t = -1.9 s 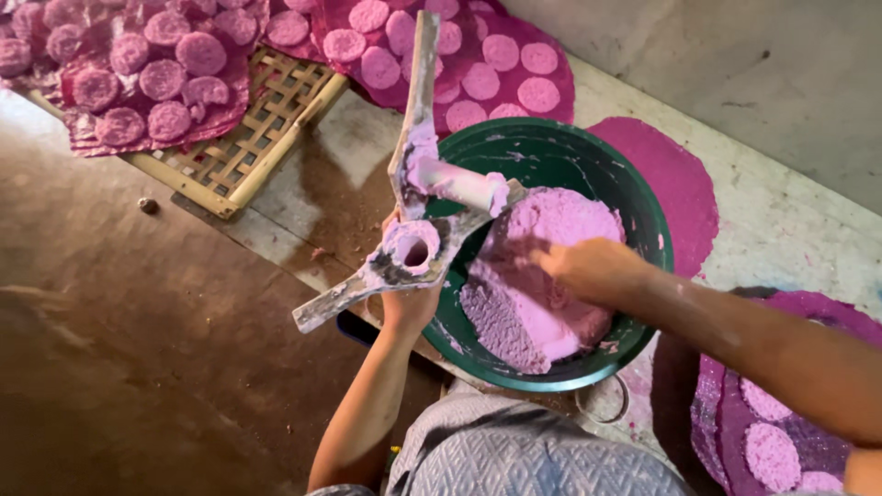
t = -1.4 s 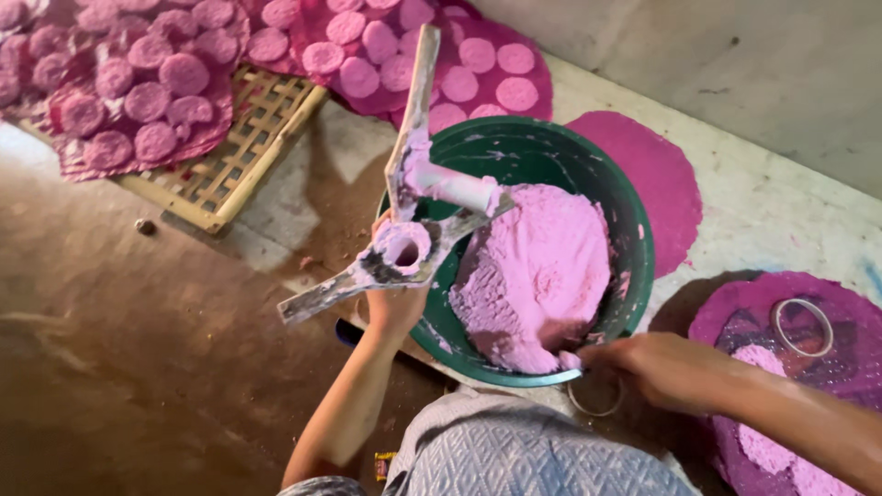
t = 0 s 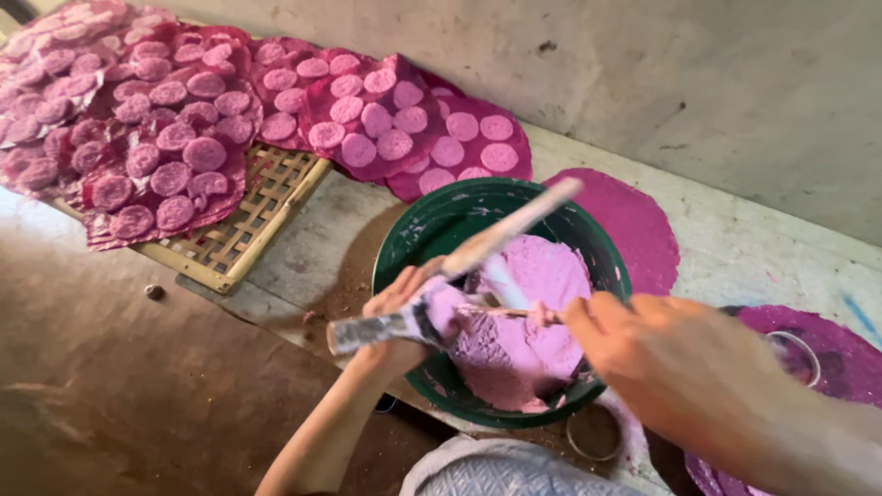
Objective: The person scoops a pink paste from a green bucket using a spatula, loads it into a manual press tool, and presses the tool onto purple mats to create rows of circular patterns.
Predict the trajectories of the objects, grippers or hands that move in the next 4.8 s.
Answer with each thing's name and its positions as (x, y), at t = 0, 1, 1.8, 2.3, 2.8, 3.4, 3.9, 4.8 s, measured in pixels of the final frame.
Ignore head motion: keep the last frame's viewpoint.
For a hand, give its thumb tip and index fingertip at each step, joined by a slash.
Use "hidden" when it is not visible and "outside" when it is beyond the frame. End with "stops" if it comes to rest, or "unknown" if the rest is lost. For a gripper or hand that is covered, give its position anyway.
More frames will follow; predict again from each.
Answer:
wooden hand press with brass nozzle: (444, 292) (429, 240) (429, 236) (516, 292) (707, 458) (852, 428) outside outside
wooden spatula: (517, 313) (508, 263) (491, 285) (518, 331) stops
thin metal ring mold: (791, 360) (791, 360) (791, 360) (791, 360) (791, 360) (791, 360) (791, 360) (772, 375)
round purple mesh mat: (799, 393) (799, 393) (799, 393) (799, 393) (799, 393) (799, 393) (755, 419) (805, 401)
left hand: (461, 323)/(448, 265) (454, 263)/(436, 242) (432, 246)/(382, 183) (510, 337)/(519, 311) (688, 447)/(688, 426) (761, 383)/(784, 349) (663, 378)/(635, 316) (746, 397)/(765, 356)
right hand: (609, 351)/(586, 324) (535, 313)/(526, 287) (524, 321)/(507, 293) (651, 300)/(623, 220) outside/(834, 473) outside/(827, 482) outside outside

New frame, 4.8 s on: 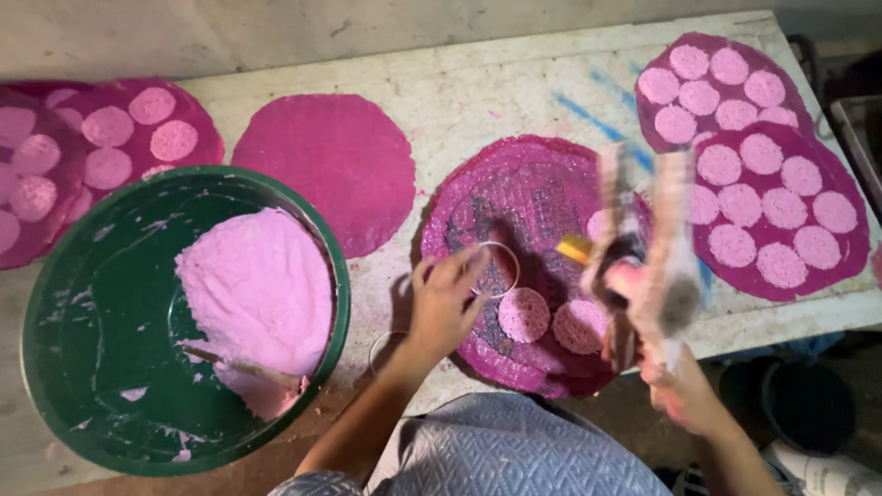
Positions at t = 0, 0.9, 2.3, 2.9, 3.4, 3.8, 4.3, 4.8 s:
wooden hand press with brass nozzle: (641, 269) (484, 245) (504, 230) (607, 228) (717, 272) (680, 279) (574, 247) (585, 249)
thin metal ring mold: (491, 269) hidden (482, 271) (493, 272) (538, 256) (557, 274) stops
left hand: (491, 293)/(487, 248) (362, 203)/(383, 200) (390, 174)/(417, 175) (495, 314)/(483, 230) (537, 293)/(535, 214) (583, 280)/(570, 207) (484, 172)/(495, 189) (500, 182)/(508, 200)
right hand: (650, 367)/(613, 320) (532, 250)/(554, 302) (547, 243)/(551, 265) (662, 290)/(594, 272) (756, 356)/(673, 309) (725, 350)/(660, 350) (620, 257)/(625, 300) (627, 260)/(630, 277)

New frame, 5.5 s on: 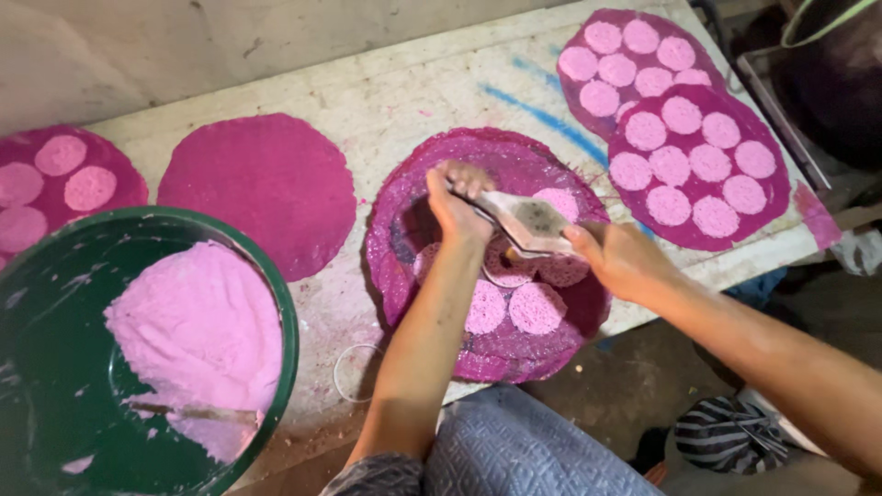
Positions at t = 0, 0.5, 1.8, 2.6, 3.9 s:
wooden hand press with brass nozzle: (531, 225) (539, 215) (653, 272) (658, 270) (420, 484)
thin metal ring mold: (507, 263) (507, 263) (505, 263) (497, 265) (484, 220)
left hand: (441, 165)/(451, 184) (461, 146)/(478, 156) (527, 280)/(524, 277) (491, 298)/(497, 225) outside/(444, 471)
right hand: (570, 235)/(578, 247) (585, 224)/(590, 252) (686, 327)/(630, 332) (683, 331)/(628, 333) outside/(494, 432)

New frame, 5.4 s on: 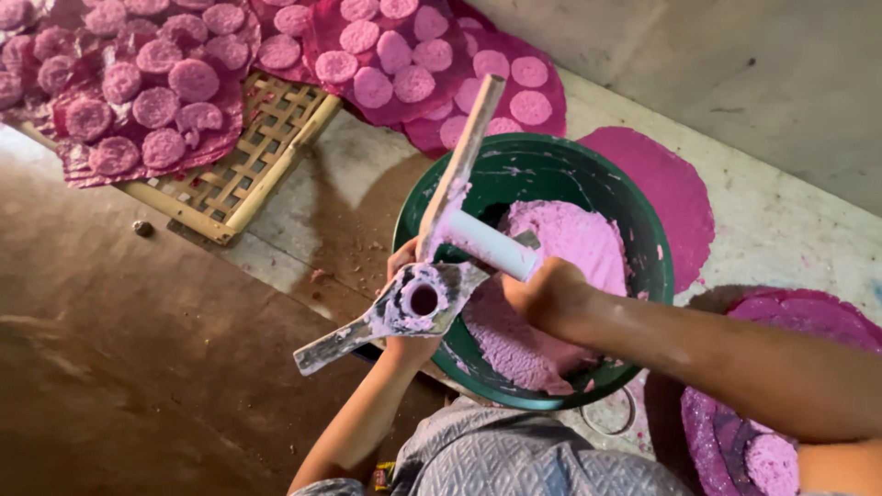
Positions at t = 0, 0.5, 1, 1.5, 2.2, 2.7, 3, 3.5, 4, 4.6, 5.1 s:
wooden hand press with brass nozzle: (430, 273) (437, 271) (469, 261) (459, 238) (472, 228) (476, 198) (464, 211) (493, 279) (501, 262) (493, 267) (438, 226)
wooden spatula: hidden (540, 335) (613, 322) (537, 271) (525, 230) (540, 253) (563, 275) (598, 323) (586, 281) (575, 315) (491, 282)
left hand: (458, 285)/(432, 248) (466, 282)/(436, 245) (492, 289)/(478, 248) (482, 266)/(472, 240) (486, 239)/(460, 186) (499, 225)/(451, 150) (472, 231)/(454, 167) (495, 309)/(501, 277) (517, 289)/(530, 266) (516, 305)/(515, 244) (456, 230)/(434, 184)
right hand: (518, 283)/(517, 279) (555, 348)/(546, 343) (676, 352)/(646, 327) (617, 284)/(568, 259) (571, 285)/(549, 244) (556, 288)/(557, 260) (597, 304)/(582, 284) (566, 343)/(554, 319) (570, 311)/(568, 293) (553, 331)/(547, 310) (527, 324)/(510, 284)

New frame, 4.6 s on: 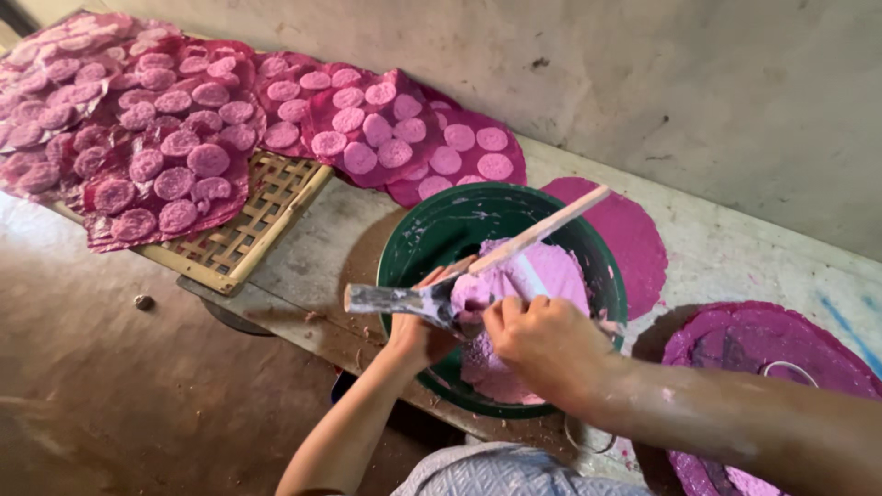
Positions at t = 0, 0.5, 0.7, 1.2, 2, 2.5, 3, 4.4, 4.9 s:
wooden hand press with brass nozzle: (462, 287) (412, 253) (410, 238) (404, 202) (652, 445) (853, 434) outside (864, 445) outside
wooden spatula: (531, 314) (461, 300) (494, 282) (531, 331) (562, 339) stops
thin metal ring mold: (790, 376) (790, 376) (790, 376) (790, 376) (790, 376) (790, 376) (790, 376) (767, 379) (756, 371)
round purple mesh mat: (774, 400) (774, 400) (774, 400) (774, 400) (774, 400) (774, 400) (771, 423) (776, 406) (776, 406)
left hand: (485, 319)/(478, 265) (427, 257)/(406, 219) (434, 253)/(391, 195) (429, 228)/(413, 203) (632, 447)/(633, 407) (801, 462)/(811, 410) (662, 316)/(660, 303) (753, 316)/(763, 320) (793, 303)/(827, 283)
right hand: (514, 330)/(508, 313) (496, 334)/(478, 300) (526, 320)/(514, 295) (549, 349)/(536, 325) (740, 495)/(757, 470) outside/(834, 464) outside outside/(830, 480) outside/(835, 428)

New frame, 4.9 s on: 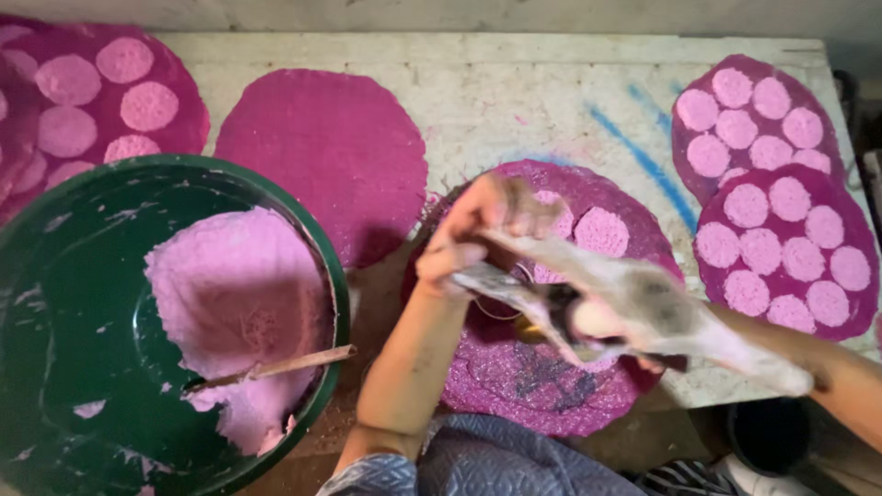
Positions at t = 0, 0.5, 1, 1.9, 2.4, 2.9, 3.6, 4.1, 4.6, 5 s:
wooden hand press with brass nozzle: (606, 306) (578, 294) (442, 332) (215, 239) (541, 387) (564, 269) (548, 259) (524, 255) (533, 243) (533, 246)
left hand: (469, 254)/(490, 220) (462, 195)/(475, 178) (360, 311)/(281, 200) outside (321, 327)/(454, 251) (426, 204)/(453, 182) (428, 190)/(447, 184) (398, 178)/(426, 177) (416, 163)/(448, 159) (426, 164)/(471, 163)
right hand: (639, 288)/(595, 308) (694, 304)/(620, 321) (529, 428)/(505, 302) (277, 317)/(268, 286) (668, 405)/(594, 410) (644, 282)/(630, 289) (602, 270)/(609, 312) (578, 275)/(573, 310) (588, 259)/(581, 294) (599, 285)/(563, 265)

